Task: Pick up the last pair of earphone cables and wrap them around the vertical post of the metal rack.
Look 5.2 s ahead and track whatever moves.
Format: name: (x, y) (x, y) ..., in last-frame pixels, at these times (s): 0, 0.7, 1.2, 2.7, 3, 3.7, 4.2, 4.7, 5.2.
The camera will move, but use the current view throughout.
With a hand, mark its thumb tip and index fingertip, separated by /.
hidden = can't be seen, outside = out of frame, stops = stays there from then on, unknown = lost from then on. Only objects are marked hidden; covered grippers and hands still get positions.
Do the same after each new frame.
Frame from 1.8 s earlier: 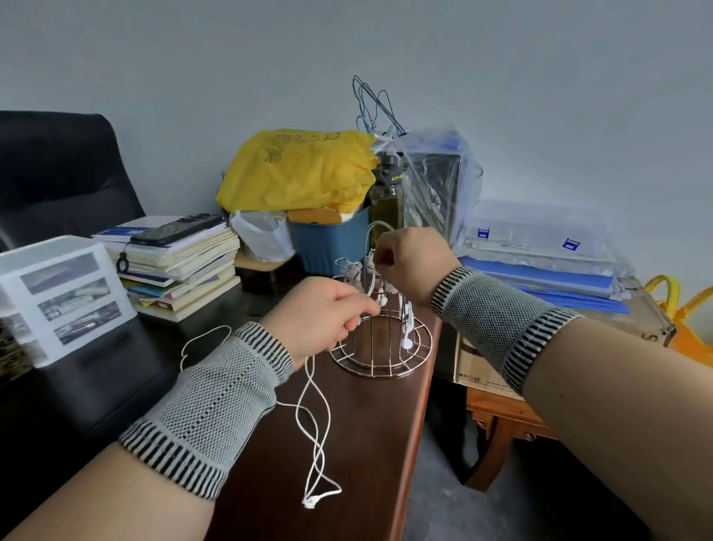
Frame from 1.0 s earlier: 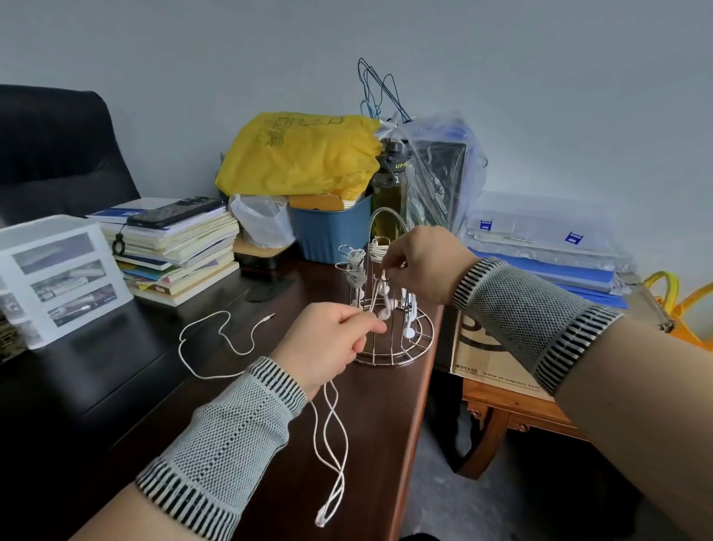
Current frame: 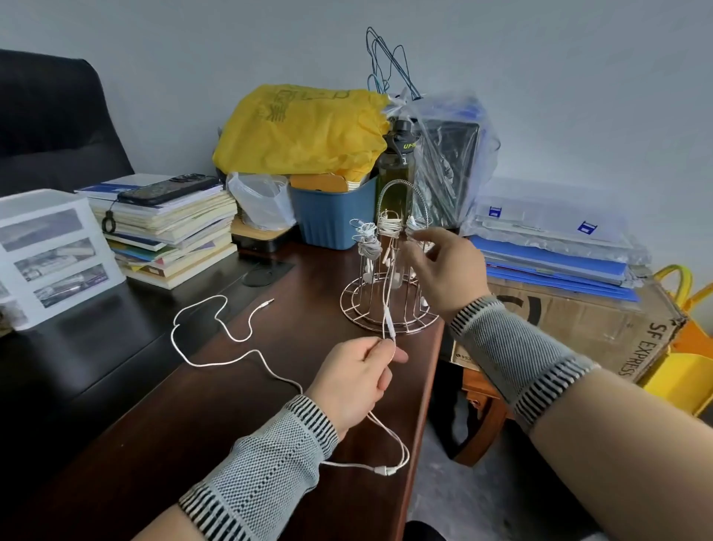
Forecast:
white wired earphones: (377, 422) (377, 441) (358, 349) (398, 396) (397, 417) (364, 386) (401, 423) (408, 424) (400, 387)
left hand: (388, 340)/(405, 360) (401, 357)/(415, 370) (339, 347)/(331, 373) (390, 385)/(385, 399) (399, 407)/(375, 451) (290, 368)/(284, 388) (375, 410)/(376, 424) (381, 413)/(385, 425) (340, 383)/(344, 392)
right hand: (405, 237)/(410, 239) (392, 329)/(386, 356) (420, 332)/(414, 363) (435, 379)/(432, 338) (411, 430)/(393, 375) (463, 385)/(480, 418) (458, 413)/(450, 397) (439, 425)/(439, 439) (492, 399)/(487, 390)

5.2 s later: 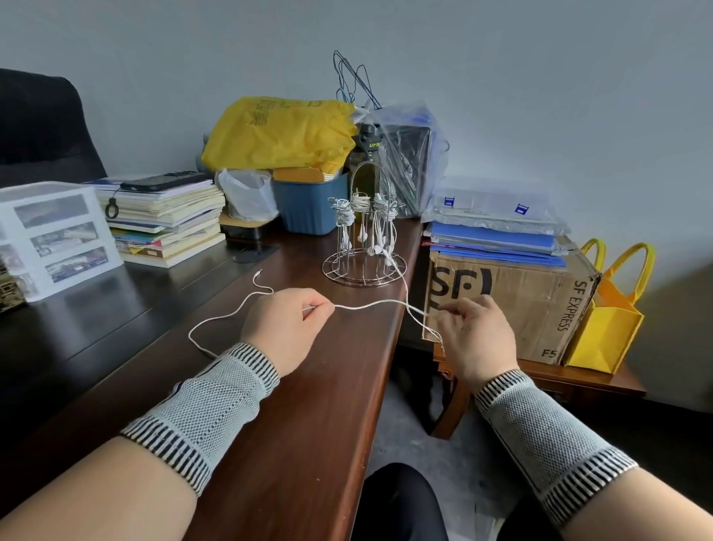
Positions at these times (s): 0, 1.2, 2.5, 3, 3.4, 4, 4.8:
white wired earphones: (373, 303) (372, 317) (378, 313) (408, 323) (379, 306) (411, 305) (398, 269)
left hand: (327, 299)/(331, 309) (358, 310)/(363, 320) (361, 307)/(365, 316) (300, 284)/(305, 295) (346, 298)/(350, 308) (347, 243)/(352, 239) (380, 215)/(382, 221)
right hand: (441, 307)/(439, 306) (383, 328)/(374, 300) (378, 310)/(372, 311) (424, 311)/(422, 294) (379, 305)/(371, 306) (421, 278)/(410, 287) (387, 249)/(390, 248)

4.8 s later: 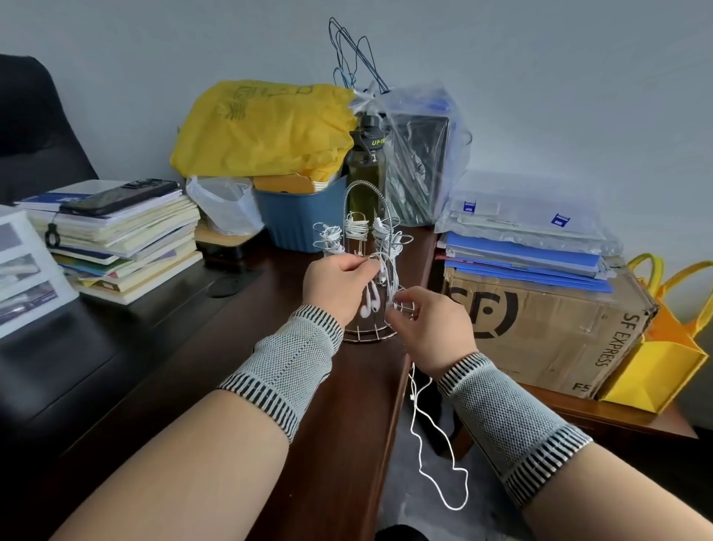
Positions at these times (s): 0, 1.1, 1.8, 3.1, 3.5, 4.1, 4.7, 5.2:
white wired earphones: (401, 329) (377, 310) (389, 300) (367, 271) (370, 273) (381, 302) (381, 299) (378, 293)
round metal wire rack: (364, 268) (364, 268) (364, 268) (363, 270) (361, 272) (367, 298) stops
left hand: (377, 257)/(380, 263) (369, 264)/(390, 283) (383, 294)/(398, 300) (348, 258)/(348, 250) (350, 270)/(364, 292) (361, 297)/(371, 291) (380, 298)/(374, 284) (372, 296)/(380, 290)
right hand: (386, 302)/(392, 295) (369, 319)/(364, 336) (403, 293)/(394, 299) (379, 269)/(368, 257) (385, 271)/(376, 257) (392, 306)/(393, 314) (385, 297)/(389, 326) (378, 292)/(394, 327)

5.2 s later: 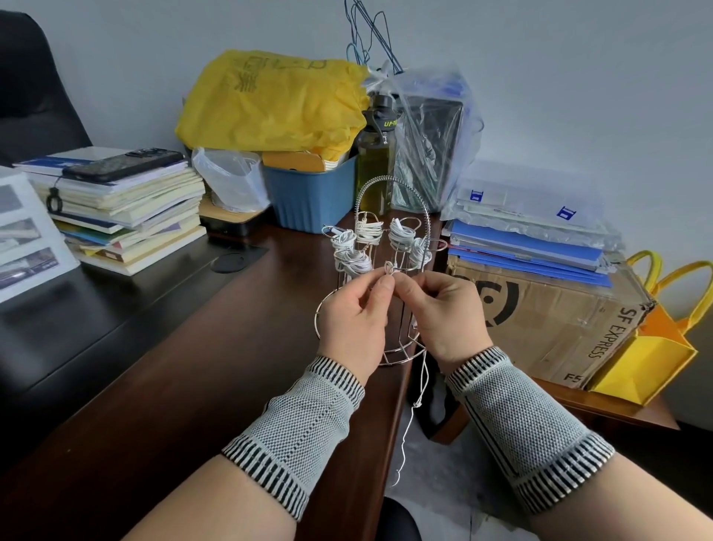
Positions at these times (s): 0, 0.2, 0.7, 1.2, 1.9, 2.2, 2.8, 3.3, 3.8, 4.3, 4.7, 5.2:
white wired earphones: (392, 272) (394, 273) (394, 276) (405, 283) (402, 278) (396, 294) (391, 270) (388, 271) (393, 279) (397, 278) (404, 285) (408, 285)
left hand: (386, 276)/(394, 269) (387, 276)/(389, 268) (381, 273)/(386, 262) (382, 271)/(392, 284) (385, 270)/(393, 298) (379, 279)/(391, 305) (387, 274)/(394, 284) (377, 278)/(393, 300) (375, 285)/(385, 310) (391, 282)/(386, 268) (380, 275)/(389, 298) (388, 279)/(393, 282)
right hand: (393, 271)/(406, 307) (400, 270)/(412, 305) (398, 268)/(409, 304) (428, 302)/(424, 316) (430, 223)/(448, 256) (376, 234)/(387, 241) (384, 288)/(376, 293) (385, 272)/(389, 308) (401, 284)/(415, 324) (417, 296)/(420, 318) (442, 292)/(445, 306) (441, 297)/(443, 309)

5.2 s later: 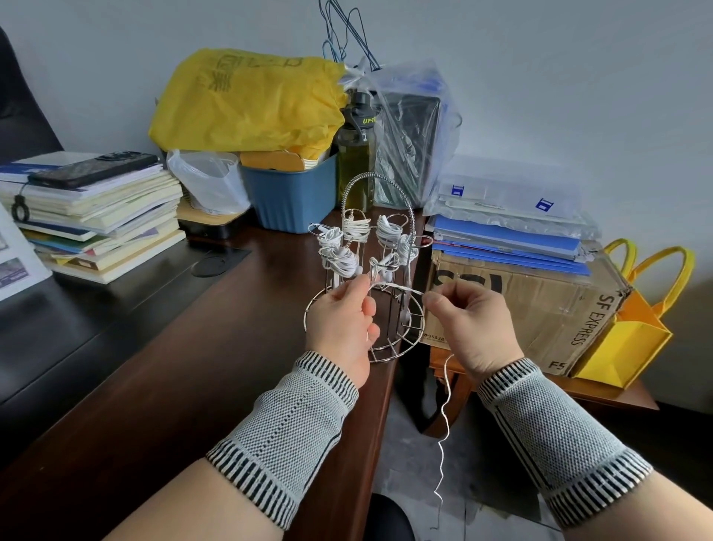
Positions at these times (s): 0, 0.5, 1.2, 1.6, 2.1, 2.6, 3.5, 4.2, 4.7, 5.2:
left hand: (370, 276)/(375, 279) (366, 276)/(384, 277) (385, 279)/(397, 282) (387, 282)/(397, 282) (389, 281)/(399, 282) (379, 278)/(387, 279) (374, 282)/(386, 283) (370, 277)/(381, 289) (369, 295)/(379, 299) (389, 303)/(395, 317)
right hand: (422, 292)/(425, 303) (424, 287)/(429, 299) (445, 276)/(445, 287) (421, 230)/(437, 248) (402, 236)/(410, 238) (382, 239)/(394, 243) (403, 301)/(398, 298) (431, 305)/(406, 294) (410, 299)/(408, 290) (411, 297)/(408, 291)

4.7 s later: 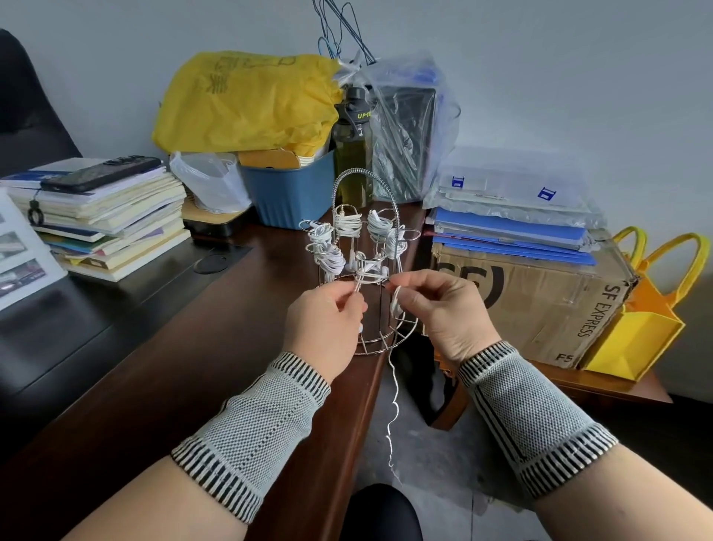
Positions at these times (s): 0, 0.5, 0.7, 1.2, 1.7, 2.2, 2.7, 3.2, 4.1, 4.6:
left hand: (355, 288)/(366, 292) (374, 295)/(381, 309) (390, 299)/(383, 310) (395, 294)/(388, 302) (369, 261)/(374, 273) (370, 214)/(354, 235) (350, 226)/(340, 236) (349, 255)/(342, 255) (349, 273)/(354, 283) (356, 286)/(360, 305)
right hand: (395, 291)/(391, 282) (396, 289)/(392, 283) (395, 289)/(390, 285) (392, 289)/(391, 289) (394, 274)/(392, 288) (397, 265)/(393, 289) (389, 263)/(390, 295) (391, 257)/(392, 288) (391, 256)/(386, 288) (396, 268)/(389, 288)

